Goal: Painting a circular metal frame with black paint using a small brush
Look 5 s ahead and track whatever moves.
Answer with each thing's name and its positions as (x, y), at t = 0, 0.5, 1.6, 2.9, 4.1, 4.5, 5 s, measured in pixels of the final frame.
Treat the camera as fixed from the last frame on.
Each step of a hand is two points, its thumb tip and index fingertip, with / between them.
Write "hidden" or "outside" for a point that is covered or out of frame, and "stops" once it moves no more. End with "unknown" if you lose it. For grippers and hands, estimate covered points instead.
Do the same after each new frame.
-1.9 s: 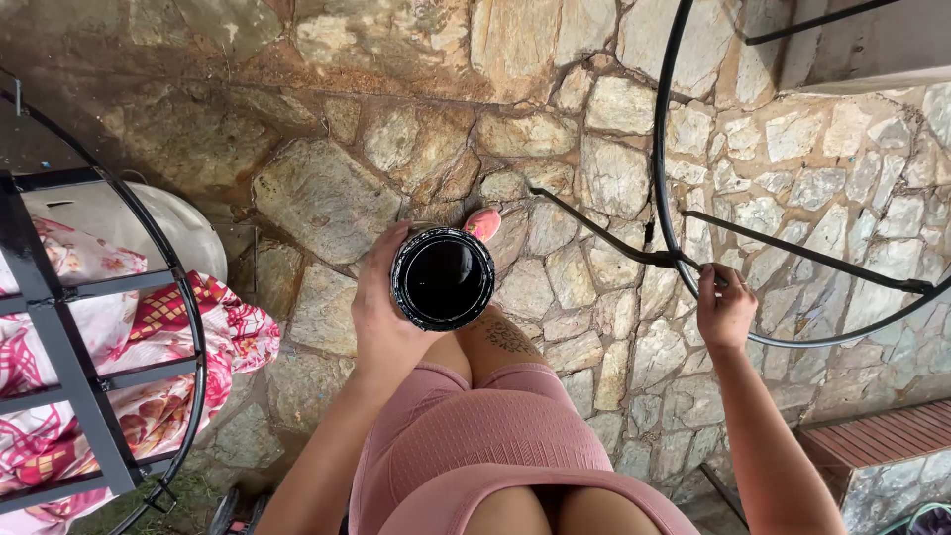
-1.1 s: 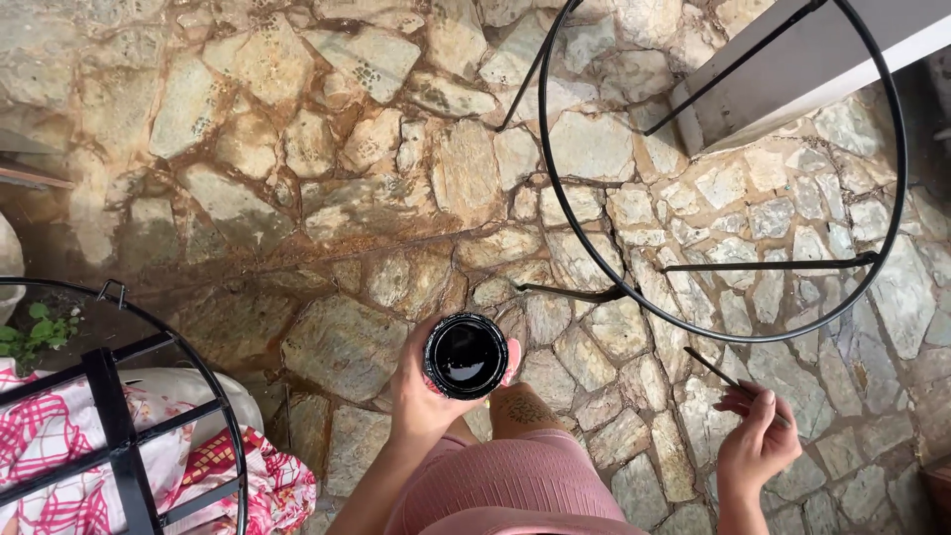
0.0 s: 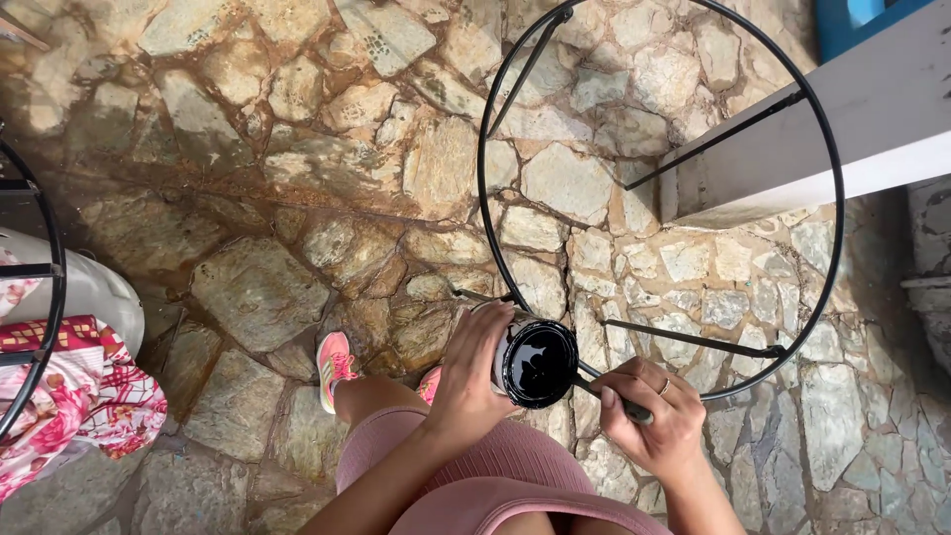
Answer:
open can of black paint: (535, 363) (560, 358) (450, 341) (465, 114) (473, 105) (480, 115) (487, 120)
small paintbrush: (602, 394) (640, 352) (613, 341) (506, 290) (519, 291) (542, 341) (523, 303)
left hand: (503, 376)/(507, 314) (563, 391)/(530, 314) (478, 379)/(434, 293) (463, 150)/(479, 81) (468, 136)/(490, 75) (474, 142)/(497, 83) (481, 145)/(506, 89)
right hand: (605, 388)/(603, 394) (674, 338)/(656, 352) (642, 362)/(629, 350) (498, 297)/(505, 294) (527, 305)/(523, 301) (548, 351)/(544, 349) (523, 316)/(525, 311)

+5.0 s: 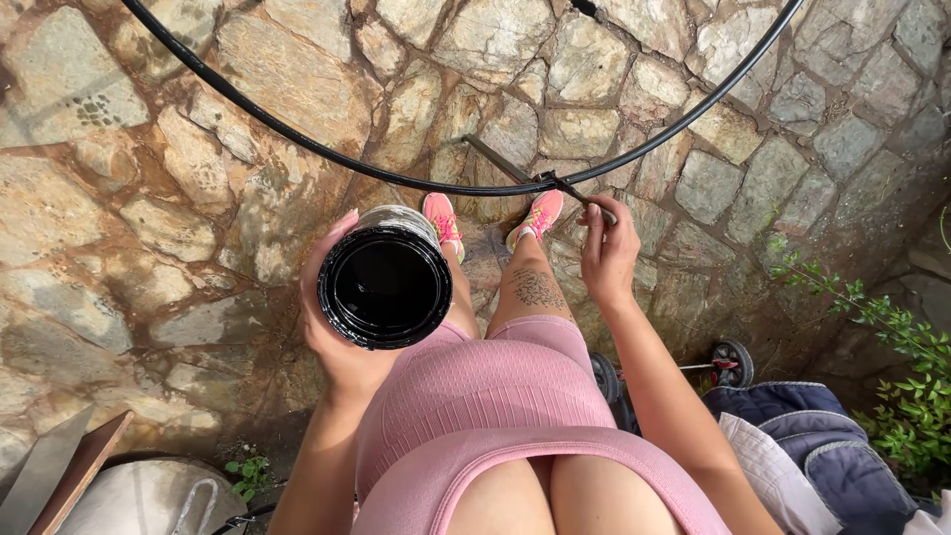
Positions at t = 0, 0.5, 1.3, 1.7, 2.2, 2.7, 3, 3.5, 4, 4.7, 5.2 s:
open can of black paint: (385, 281) (395, 281) (391, 276) (393, 277) (410, 287) (531, 293) (527, 302) (548, 290) (606, 275) (649, 290) (650, 296)
small paintbrush: (580, 198) (617, 180) (610, 174) (595, 181) (815, 127) (641, 394) (633, 349) (667, 269) (737, 170) (689, 153) (740, 124)
left hand: (417, 292)/(339, 236) (426, 292)/(348, 235) (449, 301)/(355, 226) (454, 303)/(363, 233) (464, 309)/(375, 240) (490, 291)/(486, 248) (484, 288)/(496, 257) (572, 321)/(509, 248) (627, 295)/(577, 229) (692, 302)/(612, 254) (695, 303)/(614, 264)
right hand: (596, 209)/(591, 200) (615, 195)/(620, 182) (603, 184)/(613, 170) (603, 190)/(601, 184) (835, 148)/(825, 135) (656, 408)/(639, 377) (649, 343)/(635, 339) (720, 243)/(699, 256) (795, 165)/(766, 166) (683, 164)/(689, 152) (753, 134)/(746, 127)

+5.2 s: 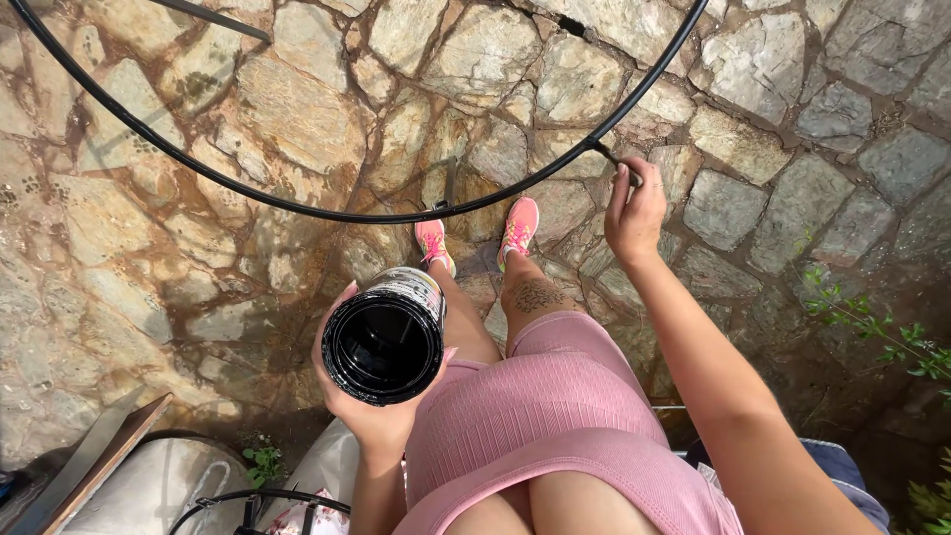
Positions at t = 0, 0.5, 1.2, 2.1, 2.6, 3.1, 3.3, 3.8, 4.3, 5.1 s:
open can of black paint: (385, 340) (388, 344) (393, 351) (378, 359) (389, 347) (400, 335) (402, 330) (417, 320) (415, 322) (407, 353)
small paintbrush: (614, 160) (579, 191) (574, 173) (602, 155) (642, 117) (693, 64) (645, 112) (674, 94) (594, 174) (758, 34)
left hand: (450, 350)/(339, 309) (453, 355)/(337, 317) (456, 361)/(344, 326) (446, 369)/(333, 333) (454, 359)/(342, 321) (465, 348)/(353, 304) (468, 340)/(357, 296) (482, 336)/(370, 287) (480, 334)/(367, 293) (468, 357)/(360, 322)
right hand: (626, 171)/(622, 163) (587, 199)/(585, 189) (589, 170)/(583, 168) (620, 156)/(612, 153) (640, 128)/(643, 120) (707, 66)/(702, 68) (643, 126)/(646, 119) (686, 96)/(685, 94) (594, 192)/(598, 176) (772, 44)/(768, 33)

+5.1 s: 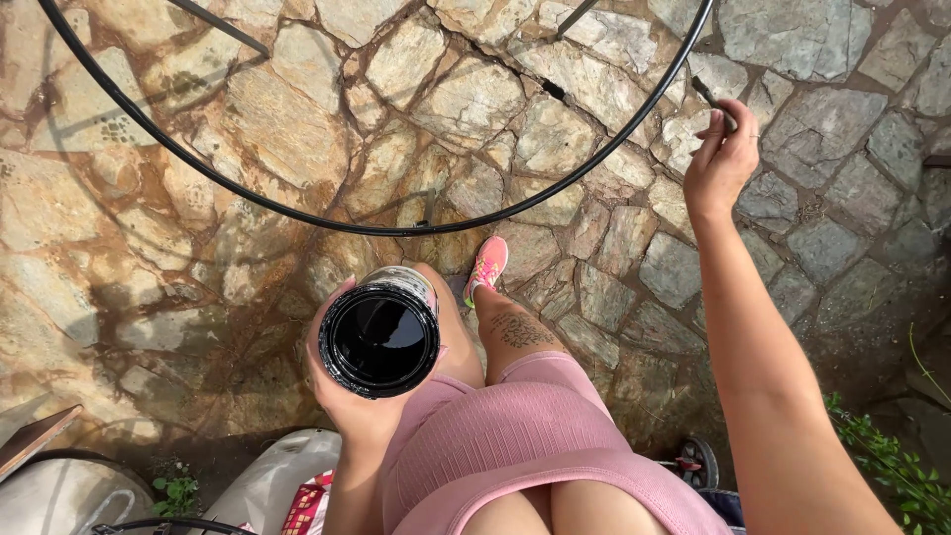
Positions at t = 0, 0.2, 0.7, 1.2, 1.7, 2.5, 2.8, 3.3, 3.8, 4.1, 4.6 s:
open can of black paint: (380, 336) (382, 355) (386, 415) (455, 429) (621, 370) (729, 237) (679, 182) (577, 173) (555, 144) (554, 119) (538, 118)
small paintbrush: (713, 103) (772, 142) (597, 454) (506, 474) (745, 308) (888, 197) (861, 141) (717, 118) (743, 34) (662, 132) (738, 45)
left hand: (440, 348)/(337, 299) (434, 370)/(342, 318) (421, 423)/(317, 390) (461, 432)/(377, 416) (649, 382)/(566, 359) (741, 257)/(679, 200) (706, 217)/(631, 144) (613, 199)/(533, 123) (583, 150)/(506, 100) (587, 129)/(506, 75) (573, 134)/(491, 70)
right hand: (724, 112)/(720, 103) (784, 160)/(782, 148) (641, 485)/(635, 449) (510, 466)/(515, 462) (794, 274)/(771, 287) outside/(914, 182) (946, 97)/(908, 118) (761, 83)/(752, 110) (779, 17)/(768, 33) (655, 140)/(660, 132) (749, 43)/(745, 45)

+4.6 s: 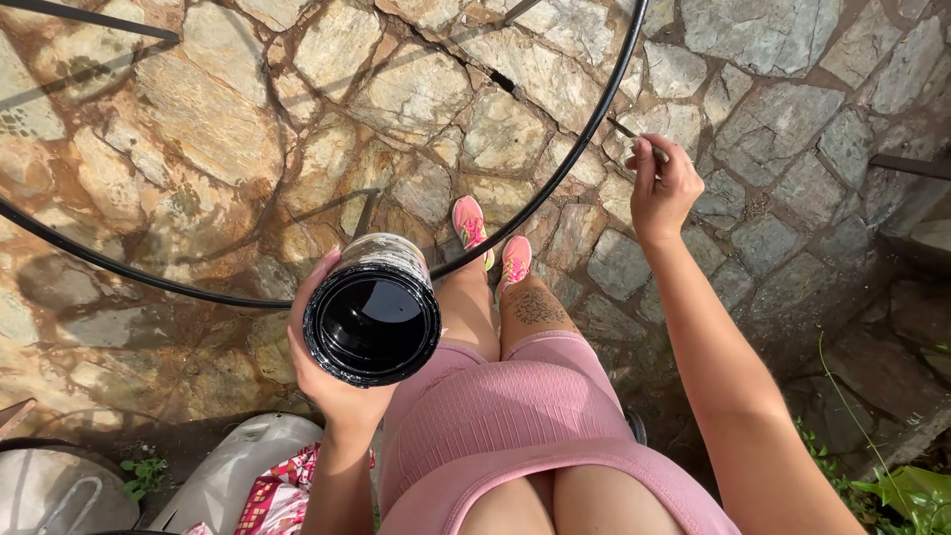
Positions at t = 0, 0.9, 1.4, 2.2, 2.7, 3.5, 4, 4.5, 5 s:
open can of black paint: (373, 315) (360, 324) (345, 330) (404, 317) (539, 310) (610, 391) (599, 516) outside outside
small paintbrush: (636, 140) (593, 171) (589, 173) (588, 191) (669, 43) (672, 41) (575, 282) (706, 312) outside
left hand: (416, 318)/(317, 275) (404, 326)/(308, 290) (382, 328)/(288, 296) (476, 321)/(343, 291) (608, 307)/(478, 289) (672, 369)/(551, 392) (644, 486)/outside outside (770, 516)/outside
right hand: (646, 140)/(644, 140) (610, 167)/(603, 170) (586, 185)/(590, 174) (592, 193)/(592, 181) (670, 55)/(669, 44) (675, 48)/(673, 35) (583, 275)/(575, 266) (755, 295)/(724, 298) outside

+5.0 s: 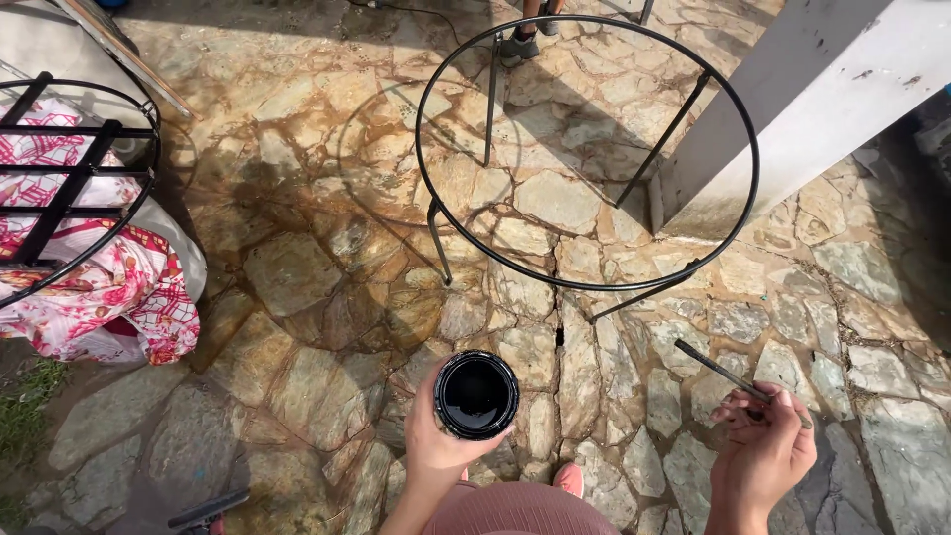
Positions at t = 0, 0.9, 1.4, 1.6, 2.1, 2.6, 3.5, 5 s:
open can of black paint: (475, 394) (651, 412) (506, 349) (436, 304) (347, 254) (330, 246) (388, 253) (670, 331)
small paintbrush: (736, 379) (875, 371) (669, 228) (532, 173) (442, 159) (441, 162) (512, 197) (737, 328)
left hand: (505, 427)/(447, 362) (684, 445)/(610, 384) (524, 359)/(469, 329) (453, 314)/(403, 289) (353, 261)/(325, 248) (340, 251)/(307, 237) (408, 263)/(359, 237) (686, 366)/(640, 291)
right hand: (782, 396)/(765, 403) (939, 354)/(915, 368) (702, 199)/(682, 224) (553, 152)/(547, 170) (442, 146)/(449, 158) (443, 155)/(446, 158) (521, 178)/(520, 192) (787, 319)/(766, 331)

